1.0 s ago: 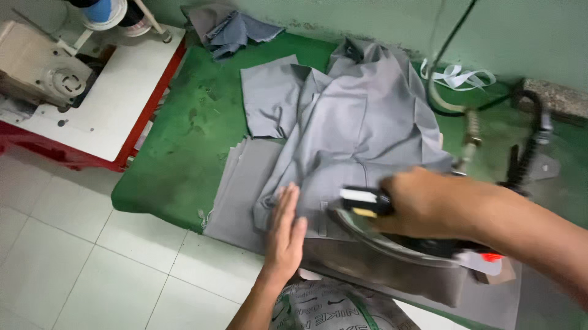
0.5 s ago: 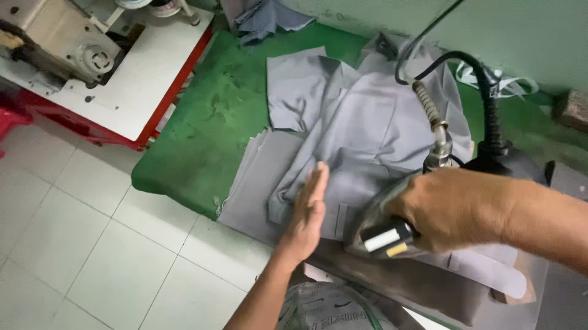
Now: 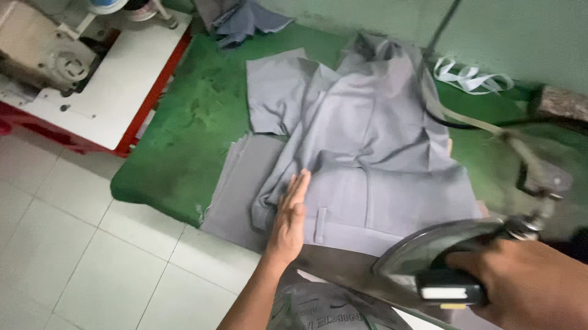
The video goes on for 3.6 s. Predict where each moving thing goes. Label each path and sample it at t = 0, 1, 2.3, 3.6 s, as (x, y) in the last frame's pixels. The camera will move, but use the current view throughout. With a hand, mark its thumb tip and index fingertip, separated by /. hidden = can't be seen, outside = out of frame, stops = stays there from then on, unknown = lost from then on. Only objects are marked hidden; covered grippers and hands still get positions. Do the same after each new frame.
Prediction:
black and steel steam iron: (450, 270) outside (579, 154) (579, 154)
wooden pressing block: (500, 273) (500, 273) hidden (525, 237)
left hand: (298, 210)/(307, 179) (286, 221)/(280, 198) (302, 196)/(298, 177) (311, 194)/(294, 177)
right hand: (478, 301)/(464, 291) outside unknown

